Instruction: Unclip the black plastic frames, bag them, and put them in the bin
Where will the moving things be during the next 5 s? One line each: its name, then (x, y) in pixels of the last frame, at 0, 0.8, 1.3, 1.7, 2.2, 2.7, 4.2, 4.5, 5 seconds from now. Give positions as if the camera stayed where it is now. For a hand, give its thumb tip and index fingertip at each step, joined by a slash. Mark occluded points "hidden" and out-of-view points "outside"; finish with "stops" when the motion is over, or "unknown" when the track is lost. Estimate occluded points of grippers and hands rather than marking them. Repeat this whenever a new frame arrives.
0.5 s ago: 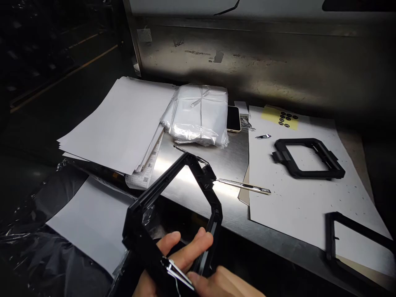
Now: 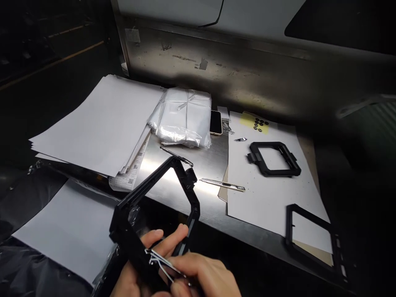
black plastic frame with hinge tab: hidden (183, 231) (181, 222) (148, 205) (142, 210) (201, 232) (155, 278) (145, 268) (143, 296)
clear plastic bag: hidden hidden hidden hidden (193, 128) (182, 203) (185, 229) (183, 239) (177, 222)

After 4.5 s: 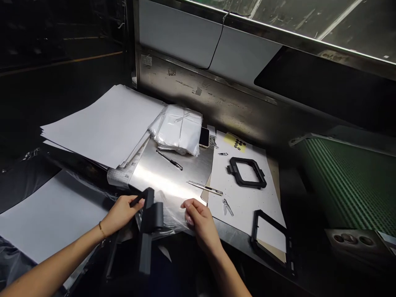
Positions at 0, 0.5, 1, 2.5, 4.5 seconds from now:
black plastic frame with hinge tab: (136, 239) (133, 258) (148, 256) (98, 238) hidden
black plastic frame with hinge tab: (246, 172) (246, 172) (246, 172) (246, 172) (217, 186)
clear plastic bag: (170, 214) (165, 208) (164, 238) (98, 238) hidden
left hand: (148, 202)/(143, 211) (141, 220)/(145, 198) (134, 221)/(137, 215) (88, 236)/(87, 239) unknown
right hand: (182, 201)/(182, 208) (180, 196)/(173, 202) (166, 277)/(157, 264) (99, 263)/(95, 269) (235, 200)/(224, 198)

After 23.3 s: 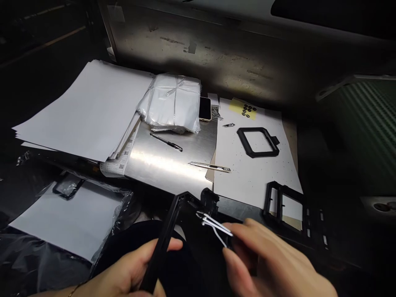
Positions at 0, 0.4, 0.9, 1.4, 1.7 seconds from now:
black plastic frame with hinge tab: hidden (163, 226) (165, 186) (127, 206) (128, 206)

